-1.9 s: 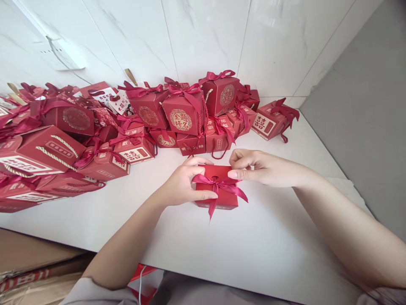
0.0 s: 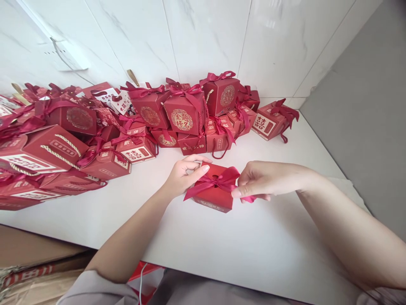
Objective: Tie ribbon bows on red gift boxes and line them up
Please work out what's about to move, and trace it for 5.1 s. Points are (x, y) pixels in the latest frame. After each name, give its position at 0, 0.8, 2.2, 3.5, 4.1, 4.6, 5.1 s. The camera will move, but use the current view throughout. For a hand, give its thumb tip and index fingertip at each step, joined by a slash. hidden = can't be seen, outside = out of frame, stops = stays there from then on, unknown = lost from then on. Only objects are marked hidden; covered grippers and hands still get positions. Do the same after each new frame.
red gift box with gold emblem and magenta bow: (213, 187) (217, 189) (216, 188) (217, 184) (220, 165) (229, 161) (222, 153)
left hand: (209, 167)/(195, 184) (211, 169)/(200, 185) (210, 172)/(197, 183) (210, 205)/(213, 155) (214, 185)/(206, 150) (221, 176)/(215, 143) (216, 170)/(205, 139)
right hand: (234, 197)/(255, 201) (244, 201)/(263, 202) (241, 199)/(262, 202) (235, 162)/(244, 178) (234, 144)/(222, 146) (231, 184)/(245, 137) (252, 157)/(251, 158)

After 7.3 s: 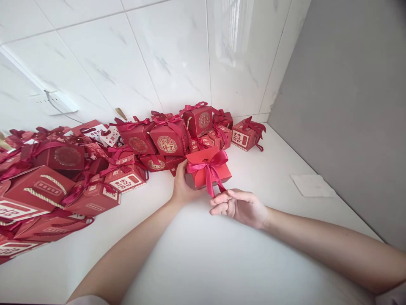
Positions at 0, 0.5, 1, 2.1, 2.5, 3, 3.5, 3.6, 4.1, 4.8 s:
red gift box with gold emblem and magenta bow: hidden (209, 168) (215, 173) (217, 171) (222, 165) (218, 177) (209, 178) (212, 179) (216, 175) (202, 171)
right hand: (226, 191)/(214, 201) (231, 172)/(228, 175) (221, 197)/(222, 159) (220, 191)/(230, 157) (224, 186)/(236, 151) (233, 174)/(221, 160) (227, 185)/(214, 173) (229, 184)/(216, 167) (232, 175)/(219, 162) (222, 196)/(221, 165)

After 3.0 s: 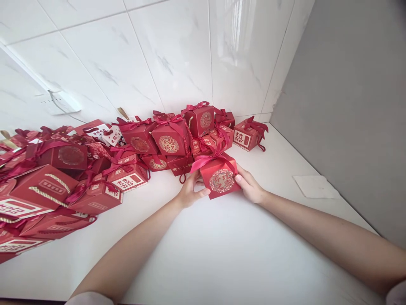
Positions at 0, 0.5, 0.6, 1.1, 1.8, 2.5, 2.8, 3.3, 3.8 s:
red gift box with gold emblem and magenta bow: (219, 176) (210, 178) (213, 179) (217, 175) (203, 170) (215, 169) (216, 169) (215, 177) (215, 191)
left hand: (209, 191)/(210, 170) (191, 170)/(201, 172) (195, 171)/(203, 172) (202, 171)/(209, 168) (194, 170)/(210, 169) (198, 169)/(215, 193) (196, 169)/(215, 194) (207, 190)/(215, 175) (212, 213)/(216, 180)
right hand: (234, 174)/(223, 160) (228, 185)/(215, 173) (230, 184)/(217, 167) (233, 175)/(221, 161) (224, 196)/(222, 165) (227, 180)/(223, 161) (228, 178)/(223, 163) (225, 182)/(217, 168) (230, 171)/(226, 163)

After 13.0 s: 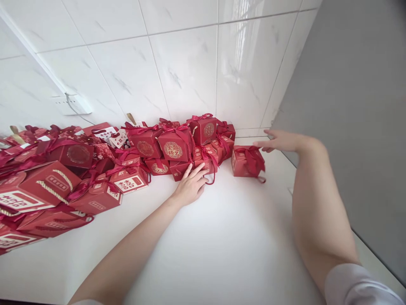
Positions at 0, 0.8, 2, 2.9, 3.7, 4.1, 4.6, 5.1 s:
red gift box with white label, dark red bow and cord handles: hidden (213, 213) (205, 217) (202, 217) (201, 216) (203, 213) (201, 208) (198, 208)
left hand: (204, 184)/(209, 183) (195, 166)/(198, 164) (196, 214)/(190, 213) (193, 203)/(185, 215) (196, 200)/(194, 212) (201, 218)/(202, 202) (199, 214)/(200, 194) (191, 191)/(190, 200)

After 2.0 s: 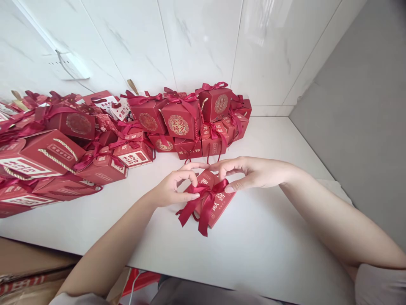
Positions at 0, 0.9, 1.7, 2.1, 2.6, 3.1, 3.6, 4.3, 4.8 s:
red gift box with white label, dark red bow and cord handles: (208, 198) (205, 199) (204, 196) (206, 194) (204, 189) (202, 188) (202, 188) (210, 194) (208, 194)
left hand: (199, 194)/(192, 192) (197, 184)/(188, 194) (200, 181)/(196, 191) (204, 199)/(206, 183) (202, 194)/(204, 174) (195, 171)/(193, 179) (196, 177)/(190, 172) (201, 191)/(205, 193) (198, 188)/(201, 188)
right hand: (227, 194)/(224, 189) (221, 191)/(227, 196) (219, 185)/(219, 190) (217, 179)/(223, 188) (213, 168)/(210, 179) (212, 170)/(215, 182) (209, 168)/(210, 183) (217, 159)/(217, 165) (211, 178)/(207, 175)

